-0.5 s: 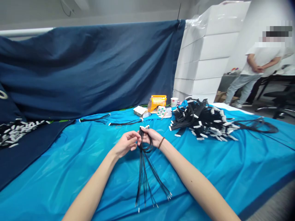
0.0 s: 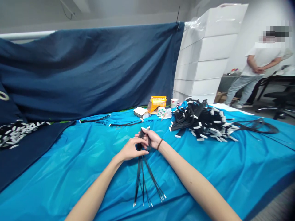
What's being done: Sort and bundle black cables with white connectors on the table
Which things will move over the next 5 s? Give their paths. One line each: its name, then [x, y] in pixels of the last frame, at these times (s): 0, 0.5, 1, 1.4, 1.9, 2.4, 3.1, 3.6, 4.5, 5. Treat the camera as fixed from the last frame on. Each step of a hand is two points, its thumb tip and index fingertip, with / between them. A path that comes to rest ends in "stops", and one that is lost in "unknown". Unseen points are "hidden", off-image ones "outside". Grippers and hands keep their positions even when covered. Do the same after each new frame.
left hand: [148, 153]/[150, 146] [143, 141]/[143, 139] [131, 131]/[133, 132] [129, 134]/[132, 132] [140, 145]/[144, 145] [135, 138]/[138, 139] [132, 134]/[130, 122] [130, 130]/[134, 134] [134, 133]/[135, 137] [133, 135]/[134, 132]
right hand: [142, 129]/[138, 133] [142, 129]/[140, 133] [144, 127]/[137, 134] [139, 130]/[135, 134] [137, 130]/[135, 134] [138, 127]/[137, 133] [135, 130]/[134, 140] [133, 133]/[133, 144] [135, 137]/[136, 139] [135, 134]/[133, 137]

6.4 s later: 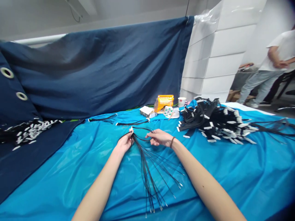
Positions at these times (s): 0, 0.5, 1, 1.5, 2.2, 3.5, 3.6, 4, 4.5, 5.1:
left hand: [133, 132]/[132, 130] [143, 134]/[143, 134] [139, 129]/[140, 131] [138, 130]/[138, 130] [140, 131]/[142, 131] stops
right hand: [146, 134]/[146, 138] [150, 124]/[150, 126] [146, 134]/[144, 130] [140, 134]/[140, 130] stops

